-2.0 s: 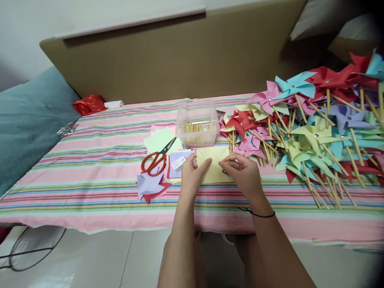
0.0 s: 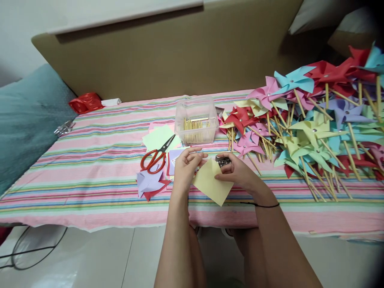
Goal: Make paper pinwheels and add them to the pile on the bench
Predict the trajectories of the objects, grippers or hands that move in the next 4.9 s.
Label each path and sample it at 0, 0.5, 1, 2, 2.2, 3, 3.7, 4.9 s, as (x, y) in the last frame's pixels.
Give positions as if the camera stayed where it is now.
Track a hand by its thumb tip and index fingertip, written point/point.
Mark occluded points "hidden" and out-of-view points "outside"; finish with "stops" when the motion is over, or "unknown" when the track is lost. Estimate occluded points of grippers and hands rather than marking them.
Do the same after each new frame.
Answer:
yellow pinwheel paper: (213, 181) (217, 182) (216, 184) (212, 166) (212, 166) (211, 167) (212, 166) (216, 160)
left hand: (205, 153)/(202, 150) (216, 172)/(205, 162) (218, 173)/(203, 165) (216, 159)/(199, 149) (214, 158)/(198, 148) (211, 159)/(194, 148) (212, 157)/(197, 148) (216, 160)/(197, 151)
right hand: (215, 176)/(218, 158) (217, 176)/(219, 157) (215, 175)/(218, 157) (216, 159)/(226, 147) (215, 161)/(225, 147) (214, 162)/(224, 145) (215, 161)/(225, 146) (218, 157)/(230, 143)

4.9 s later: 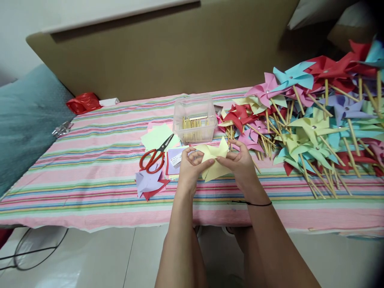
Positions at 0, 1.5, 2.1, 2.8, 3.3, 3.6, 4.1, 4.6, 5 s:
yellow pinwheel paper: (214, 159) (213, 163) (213, 163) (210, 160) (203, 155) (197, 150) (202, 149) (207, 148) (209, 149)
left hand: (215, 159)/(195, 150) (213, 159)/(198, 153) (213, 160)/(197, 151) (210, 158)/(192, 151) (199, 153)/(184, 151) (193, 151)/(182, 152) (201, 151)/(184, 151) (207, 151)/(186, 151) (207, 151)/(186, 151)
right hand: (216, 155)/(229, 142) (215, 158)/(226, 142) (215, 158)/(226, 142) (213, 158)/(225, 141) (222, 149)/(223, 138) (210, 165)/(206, 158) (210, 156)/(210, 156) (210, 153)/(219, 151) (211, 154)/(231, 140)

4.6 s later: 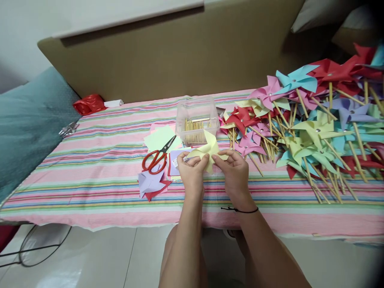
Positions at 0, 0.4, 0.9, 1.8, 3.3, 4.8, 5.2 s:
yellow pinwheel paper: (209, 150) (212, 151) (213, 152) (213, 152) (210, 159) (215, 157) (214, 154)
metal thumbtack: hidden hidden hidden hidden hidden (239, 160) (219, 161)
left hand: (209, 153)/(189, 153) (209, 153)/(189, 152) (212, 155)/(192, 153) (211, 155)/(191, 154) (209, 160)/(190, 155) (214, 160)/(195, 154) (216, 159)/(195, 153)
right hand: (213, 155)/(222, 153) (213, 156)/(234, 142) (214, 156)/(232, 142) (214, 155)/(230, 142) (247, 177)/(244, 177) (239, 162)/(241, 159) (221, 163)/(220, 161)

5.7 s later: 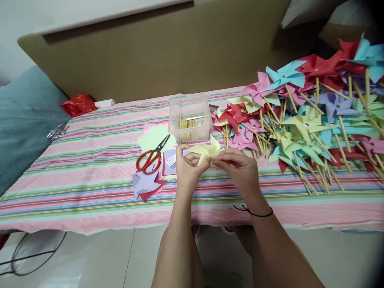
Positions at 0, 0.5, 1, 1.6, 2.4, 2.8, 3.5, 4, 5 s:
yellow pinwheel paper: (208, 150) (208, 150) (209, 151) (209, 150) (214, 153) stops
right hand: (214, 161)/(216, 159) (214, 160)/(215, 160) (215, 160)/(215, 159) (215, 159)/(215, 159) (215, 161)/(232, 141) (215, 161)/(234, 139) (215, 160)/(235, 135) (216, 160)/(237, 134) (218, 160)/(230, 139)

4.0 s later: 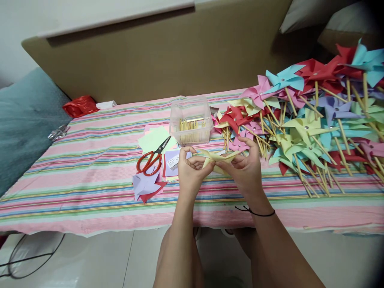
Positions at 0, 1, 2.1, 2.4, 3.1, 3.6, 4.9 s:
yellow pinwheel paper: (215, 160) (215, 157) (182, 155) (182, 155) (160, 165) (161, 166) (179, 160)
left hand: (216, 162)/(195, 154) (219, 161)/(198, 149) (179, 155)/(168, 159) (180, 155)/(171, 158) (155, 163)/(153, 161) (156, 164)/(158, 161) (175, 155)/(169, 148)
right hand: (217, 161)/(238, 136) (219, 162)/(231, 141) (210, 141)/(216, 134) (188, 111)/(187, 113) (190, 133)/(194, 132) (186, 128)/(190, 125) (192, 154)/(190, 155)

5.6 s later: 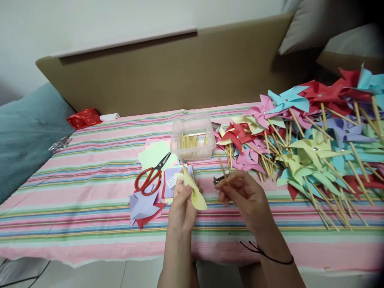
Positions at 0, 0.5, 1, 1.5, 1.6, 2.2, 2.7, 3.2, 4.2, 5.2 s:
yellow pinwheel paper: (192, 189) (200, 194) (199, 194) (198, 193) (199, 193) (199, 194) (200, 194) (199, 196) (199, 196) (202, 197)
wooden stick: (226, 178) (214, 186) (219, 191) (227, 191) (221, 187) (213, 191) (215, 190) (215, 191) (215, 191) (220, 192)
left hand: (192, 183)/(186, 171) (200, 189)/(183, 166) (198, 188)/(183, 168) (198, 187)/(183, 168) (198, 189)/(183, 167) (199, 188)/(180, 164) (201, 189)/(178, 162) (200, 190)/(180, 165) (200, 190)/(179, 166) (201, 188)/(182, 165)
right hand: (225, 186)/(228, 182) (217, 191)/(209, 190) (220, 186)/(214, 189) (227, 190)/(223, 189) (221, 195)/(223, 187) (218, 193)/(208, 191) (219, 194)/(209, 192) (220, 195)/(209, 191) (221, 196)/(211, 186) (226, 197)/(214, 186)

